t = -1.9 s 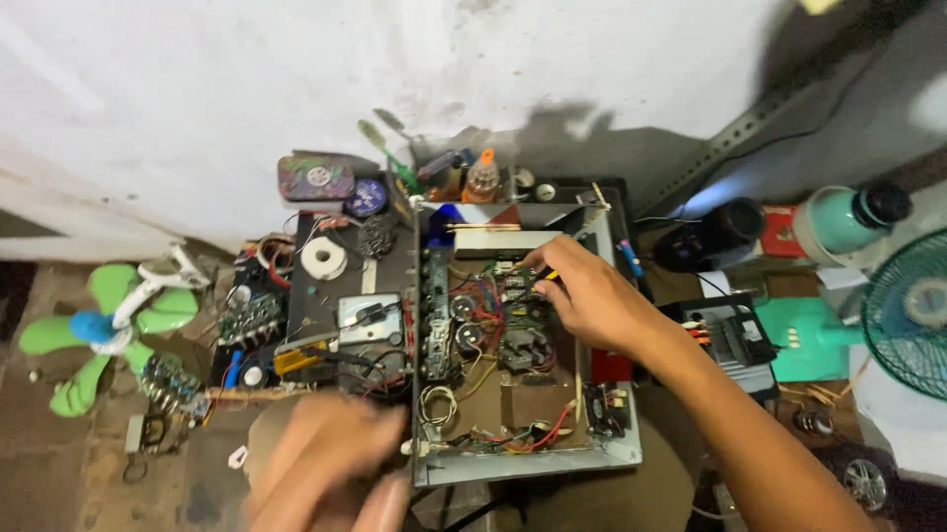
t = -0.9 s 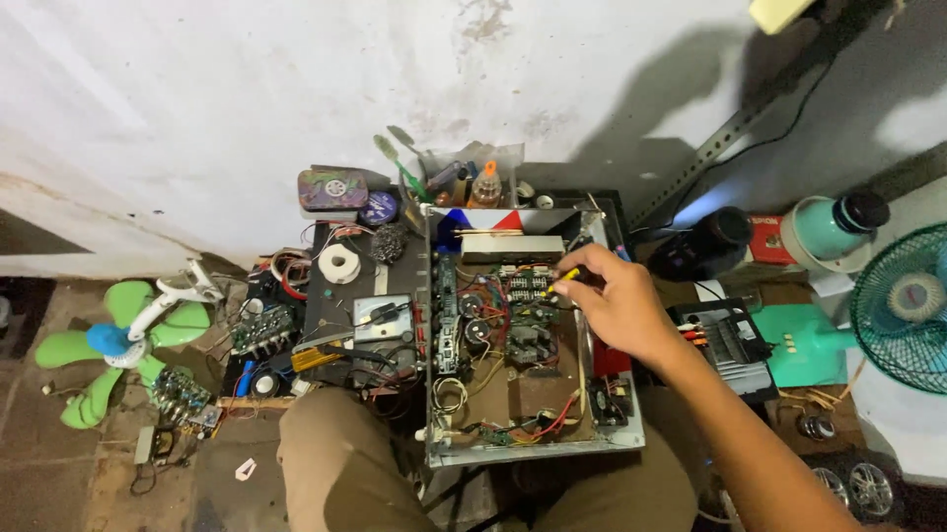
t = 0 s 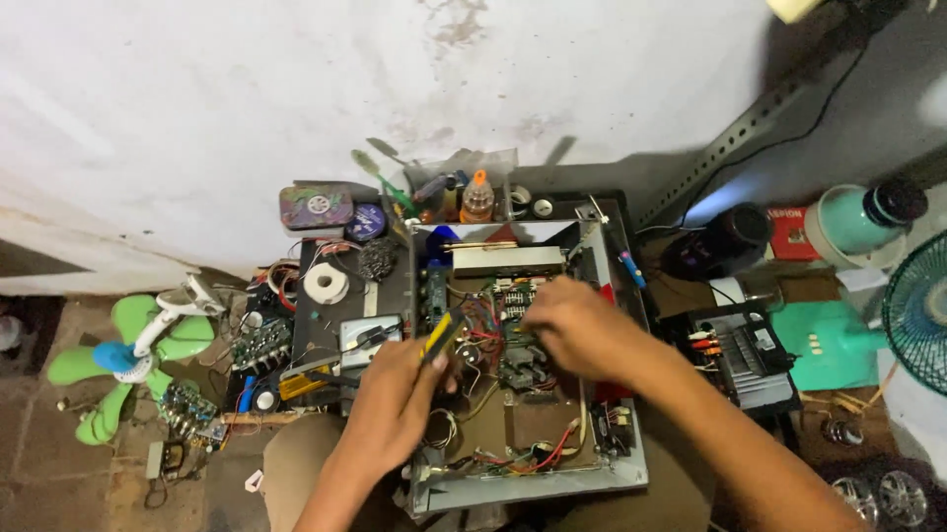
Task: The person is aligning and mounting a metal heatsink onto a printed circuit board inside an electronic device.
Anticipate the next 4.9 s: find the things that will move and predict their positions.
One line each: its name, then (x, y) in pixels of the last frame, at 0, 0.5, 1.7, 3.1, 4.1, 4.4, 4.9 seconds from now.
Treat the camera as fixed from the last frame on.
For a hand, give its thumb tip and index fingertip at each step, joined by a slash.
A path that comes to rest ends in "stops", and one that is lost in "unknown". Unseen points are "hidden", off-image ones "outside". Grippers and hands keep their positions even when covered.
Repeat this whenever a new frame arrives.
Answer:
yellow and black screwdriver: (440, 337) (517, 373) (425, 386) (323, 484) (342, 484) (335, 475) (341, 466)
left hand: (438, 364)/(448, 383) (484, 367)/(499, 352) (436, 372)/(451, 381) (343, 449)/(364, 453) (361, 450)/(372, 452) (348, 447)/(367, 446) (335, 470)/(351, 447)
right hand: (549, 335)/(527, 332) (521, 334)/(512, 336) (514, 322)/(515, 327) (512, 341)/(513, 335) (512, 345)/(499, 341) (513, 308)/(507, 303) (311, 325)/(310, 330)

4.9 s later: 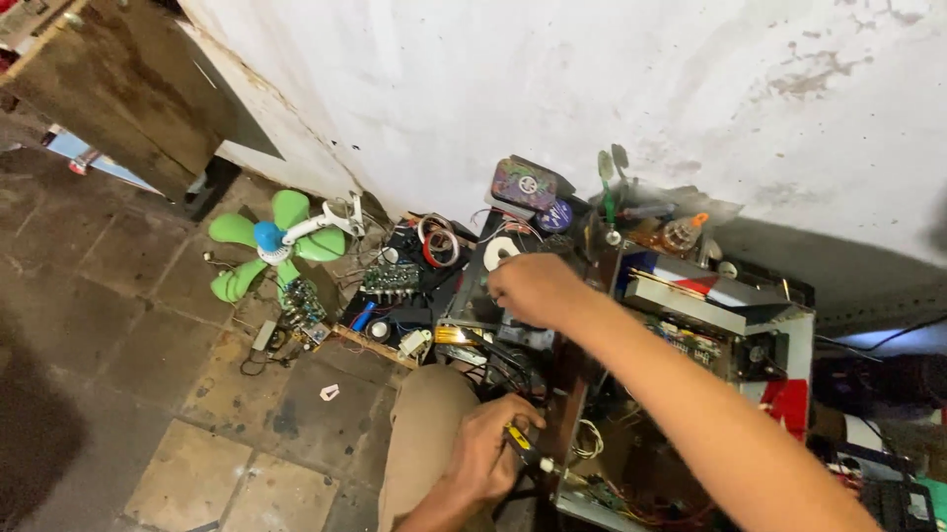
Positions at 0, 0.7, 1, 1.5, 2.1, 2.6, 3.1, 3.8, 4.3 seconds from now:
yellow and black screwdriver: (519, 440) (513, 433) (689, 432) outside outside outside outside (850, 511) (845, 505)
left hand: (512, 441)/(535, 427) (508, 439)/(532, 423) (622, 434)/(657, 416) (768, 374)/(784, 356) (702, 333)/(699, 326) (717, 335)/(712, 330) (727, 330)/(723, 322) (733, 317)/(725, 308) (703, 315)/(708, 302)
right hand: (510, 296)/(505, 300) (584, 314)/(576, 300) (708, 469)/(710, 377) outside outside outside (935, 513)/(901, 521) (815, 502)/(805, 483) (808, 496)/(809, 478)

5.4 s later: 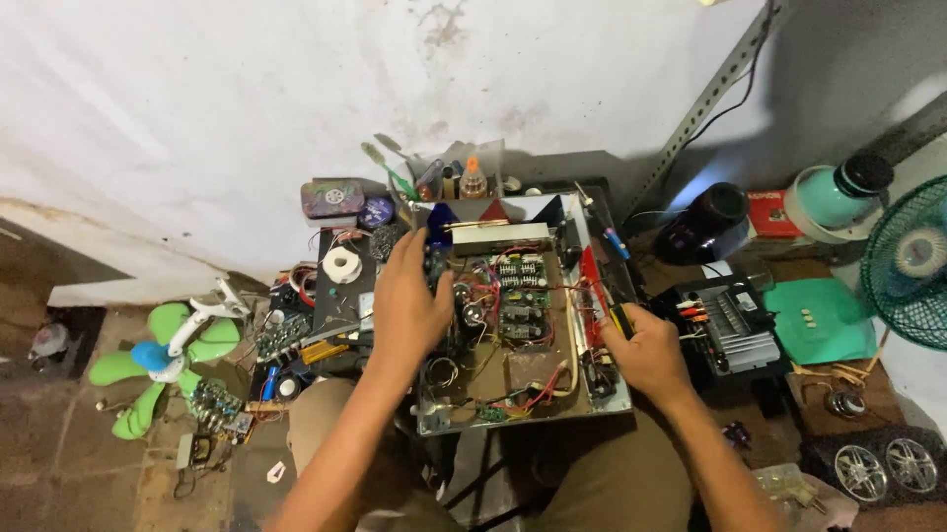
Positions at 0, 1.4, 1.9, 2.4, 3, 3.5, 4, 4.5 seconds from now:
yellow and black screwdriver: (621, 321) (614, 311) (611, 311) (611, 314) (605, 241) (599, 172) (640, 195) (674, 213)
left hand: (445, 274)/(421, 231) (408, 307)/(399, 270) (412, 304)/(395, 265) (406, 299)/(403, 290) (408, 229)/(397, 241) (427, 219)/(429, 209) (437, 222)/(438, 213) (440, 224)/(439, 213)
right hand: (603, 324)/(611, 341) (605, 323)/(610, 327) (601, 320)/(606, 324) (603, 320)/(605, 330) (641, 219)/(628, 239) (593, 154)/(585, 155) (642, 211)/(635, 214) (653, 198)/(654, 203)

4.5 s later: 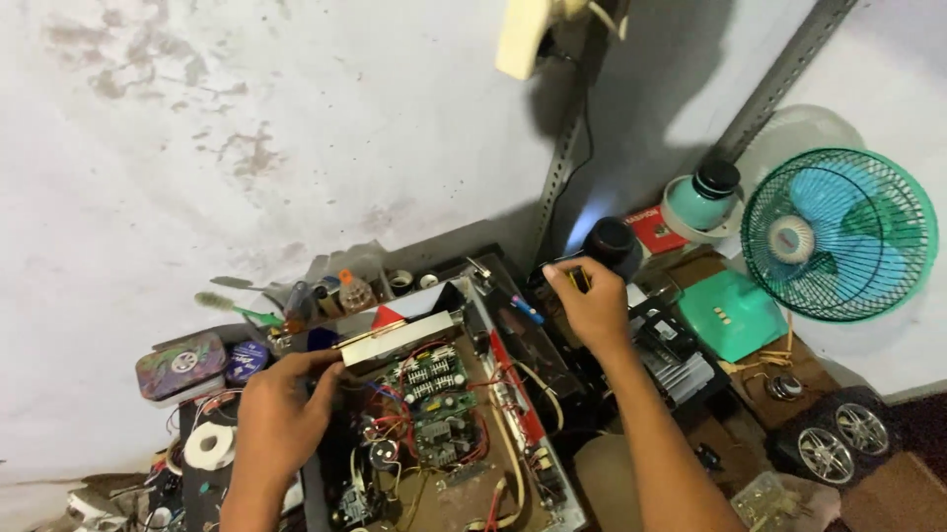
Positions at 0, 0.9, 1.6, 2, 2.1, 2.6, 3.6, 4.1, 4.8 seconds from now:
yellow and black screwdriver: (577, 279) (571, 60) (864, 317) hidden hidden hidden (442, 277) (274, 323) (283, 329)
left hand: (332, 373)/(331, 358) (517, 34)/(554, 58) (536, 86)/(556, 122) (474, 254)/(485, 207) (374, 328)/(388, 294) (343, 363)/(339, 343) (356, 408)/(361, 385) (337, 406)/(346, 384) (307, 400)/(332, 376)
right hand: (552, 271)/(556, 273) (561, 61)/(573, 56) (830, 287)/(838, 303) (765, 349)/(759, 358) (751, 354)/(745, 360) (749, 355)/(749, 362) (430, 287)/(430, 267) (263, 291)/(263, 279) (451, 324)/(449, 323)

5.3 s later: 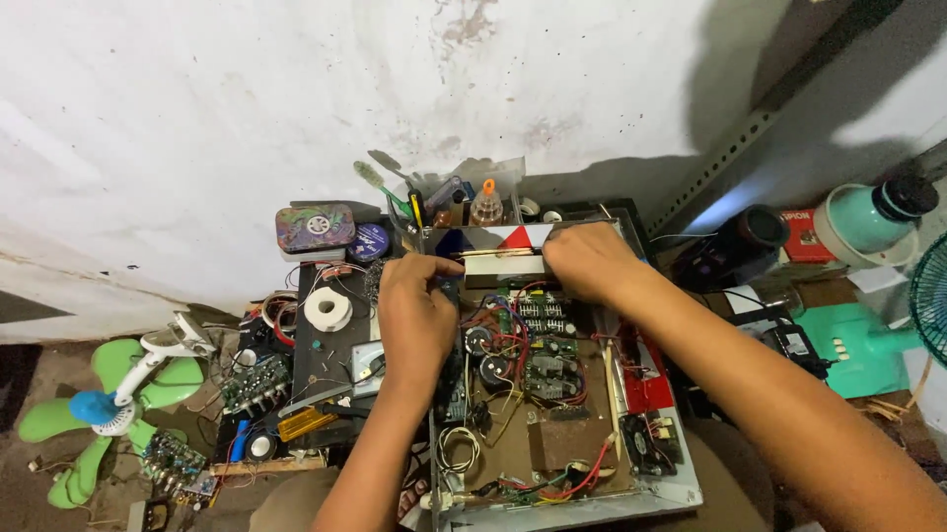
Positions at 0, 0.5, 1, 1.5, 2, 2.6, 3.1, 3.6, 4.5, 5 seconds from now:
finned metal heatsink with attached circuit board: (519, 267) (519, 267) (519, 268) (522, 278) (523, 275) (528, 267) (533, 261) (529, 257) (537, 242) (556, 259)
left hand: (426, 292)/(459, 277) (426, 293)/(460, 280) (422, 289)/(459, 278) (424, 289)/(458, 280) (423, 288)/(458, 283) (425, 292)/(461, 279) (426, 289)/(461, 275) (426, 286)/(458, 267) (482, 277)/(458, 228) (508, 304)/(481, 232)
right hand: (568, 264)/(565, 265) (557, 266)/(562, 264) (554, 276)/(560, 267) (560, 287)/(566, 277) (562, 283)/(566, 271) (570, 276)/(568, 255) (572, 267)/(572, 249) (571, 254)/(571, 244) (591, 239)/(587, 235) (622, 259)/(624, 259)

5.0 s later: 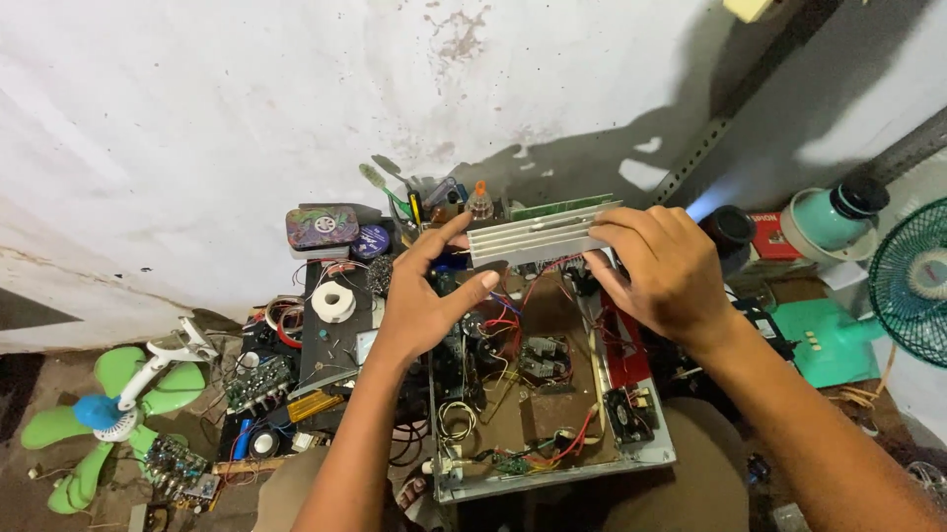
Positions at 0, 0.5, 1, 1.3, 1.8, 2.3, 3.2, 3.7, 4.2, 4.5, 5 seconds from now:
finned metal heatsink with attached circuit board: (539, 238) (561, 250) (546, 241) (538, 241) (548, 279) stops
left hand: (498, 277)/(473, 216) (513, 290)/(500, 246) (493, 277)/(481, 244) (488, 273)/(474, 244) (505, 336)/(495, 293) (512, 291)/(506, 273) (528, 336)/(521, 258) (514, 323)/(519, 268) stops
right hand: (594, 234)/(595, 232) (603, 251)/(616, 248) (583, 236)/(596, 231) (581, 240)/(592, 234) (583, 274)/(582, 250) (582, 280)/(582, 261) (577, 274)/(568, 253) (577, 283)/(575, 232) (583, 297)/(581, 232) stops

